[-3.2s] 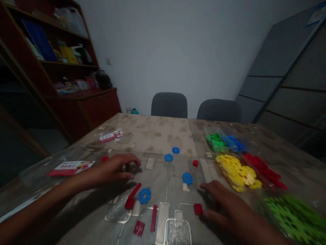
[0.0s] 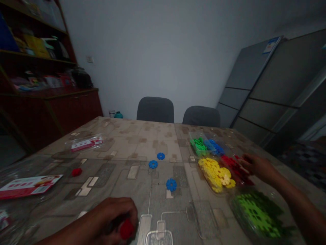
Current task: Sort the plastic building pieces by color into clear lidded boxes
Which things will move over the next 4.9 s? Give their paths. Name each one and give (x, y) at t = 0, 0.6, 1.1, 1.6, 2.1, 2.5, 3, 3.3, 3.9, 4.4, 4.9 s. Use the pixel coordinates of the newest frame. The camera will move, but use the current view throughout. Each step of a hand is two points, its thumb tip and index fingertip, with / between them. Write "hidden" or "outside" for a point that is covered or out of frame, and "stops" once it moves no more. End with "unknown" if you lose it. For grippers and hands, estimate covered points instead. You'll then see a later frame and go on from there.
small red cube piece: (126, 229) (213, 162) hidden hidden hidden hidden hidden hidden hidden hidden hidden
blue snowflake disc: (124, 211) (124, 211) (124, 211) (124, 211) (124, 211) (124, 210) (125, 211) (124, 212) (123, 215) (152, 166) (154, 169)
left hand: (123, 240)/(127, 237) (219, 170)/(216, 162) (192, 156)/(194, 156) (114, 194)/(118, 199) (119, 209)/(118, 218) (118, 211)/(125, 211) (122, 218)/(129, 210) (123, 217)/(130, 206) (115, 227)/(126, 209) (149, 168)/(154, 160) (156, 163)/(156, 160)
right hand: (236, 162)/(243, 167) (252, 161)/(249, 164) (250, 160)/(246, 162) (178, 207)/(176, 215) (177, 184)/(171, 183) (172, 185)/(170, 183) (172, 190)/(170, 184) (174, 191)/(171, 185) (176, 185)/(172, 180) (159, 152)/(160, 149) (160, 154)/(161, 151)

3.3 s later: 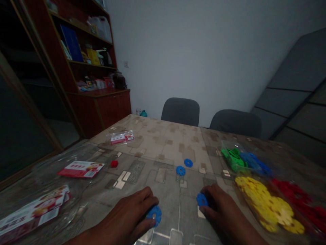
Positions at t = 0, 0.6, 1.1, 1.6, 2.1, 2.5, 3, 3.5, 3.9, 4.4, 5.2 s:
blue snowflake disc: (154, 216) (153, 220) (180, 172) (181, 174) (185, 180) (199, 183) hidden hidden hidden hidden hidden
blue snowflake disc: (188, 163) (188, 163) (188, 162) (190, 163) (194, 180) (209, 182) (270, 152) hidden hidden hidden hidden
left hand: (154, 223)/(160, 211) (147, 232)/(156, 215) (176, 174)/(181, 166) (183, 169)/(183, 165) (181, 181)/(180, 175) (198, 185)/(191, 176) (185, 187)/(190, 182) (186, 189)/(192, 189) (188, 188)/(192, 189) (207, 225)/(212, 231) outside/(222, 224)
right hand: (206, 207)/(201, 199) (209, 201)/(204, 194) (186, 157)/(187, 153) (187, 159)/(188, 156) (190, 184)/(190, 182) (204, 186)/(204, 185) (263, 149)/(265, 148) (305, 172)/(297, 170) outside outside outside

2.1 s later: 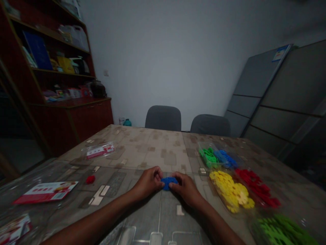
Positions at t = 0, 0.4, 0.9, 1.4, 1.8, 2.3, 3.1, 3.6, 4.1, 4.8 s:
blue snowflake disc: (166, 184) (177, 184) hidden hidden hidden hidden hidden hidden hidden hidden
blue snowflake disc: (173, 182) (184, 181) (233, 148) hidden hidden hidden hidden hidden hidden hidden
clear box of lime green grid pieces: (281, 230) (281, 230) (281, 230) (281, 230) (281, 230) (281, 230) (244, 239) (165, 218) (160, 215) (159, 221)
left hand: (162, 186)/(161, 180) (175, 186)/(170, 179) (166, 191)/(170, 185) (166, 192)/(172, 191) (167, 191)/(171, 191) (183, 220)/(188, 225) (192, 242)/(195, 216) (150, 191)/(154, 182) (141, 190)/(146, 182) (136, 198)/(142, 186)
right hand: (170, 187)/(170, 185) (181, 185)/(181, 185) (228, 146)/(230, 145) (252, 160)/(249, 160) outside/(325, 200) (310, 214)/(297, 212) (268, 229)/(261, 226) (198, 210)/(191, 217) outside (176, 213)/(177, 188)

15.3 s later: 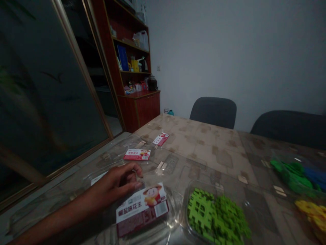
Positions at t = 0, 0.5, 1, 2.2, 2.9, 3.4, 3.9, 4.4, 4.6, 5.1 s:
clear box of lime green grid pieces: (216, 216) (216, 216) (216, 216) (216, 216) (216, 216) (216, 216) (219, 222) (218, 223) (220, 224) (221, 224)
clear lid with maroon and white label: (143, 210) (209, 241) (221, 228) (180, 168) (168, 174) (193, 196) (211, 207) (214, 210) (216, 212) (217, 213)
left hand: (142, 183)/(139, 182) (195, 243)/(193, 235) (189, 196)/(189, 186) (164, 156)/(164, 151) (154, 159)/(154, 154) (175, 173)/(174, 169) (190, 182)/(188, 175) (195, 183)/(193, 185) (196, 184)/(193, 186) (193, 187)/(191, 186)

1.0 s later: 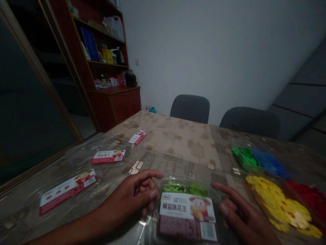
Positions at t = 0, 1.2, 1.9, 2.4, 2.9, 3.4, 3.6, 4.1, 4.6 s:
clear lid with maroon and white label: (187, 214) (154, 165) (143, 172) (166, 190) (182, 197) (185, 199) (186, 200) stops
left hand: (159, 191)/(162, 181) (136, 155)/(138, 150) (126, 159)/(128, 154) (148, 171)/(149, 167) (163, 177)/(163, 171) (168, 177)/(167, 180) (169, 179)/(167, 180) (166, 182)/(166, 181) (168, 175)/(162, 185)

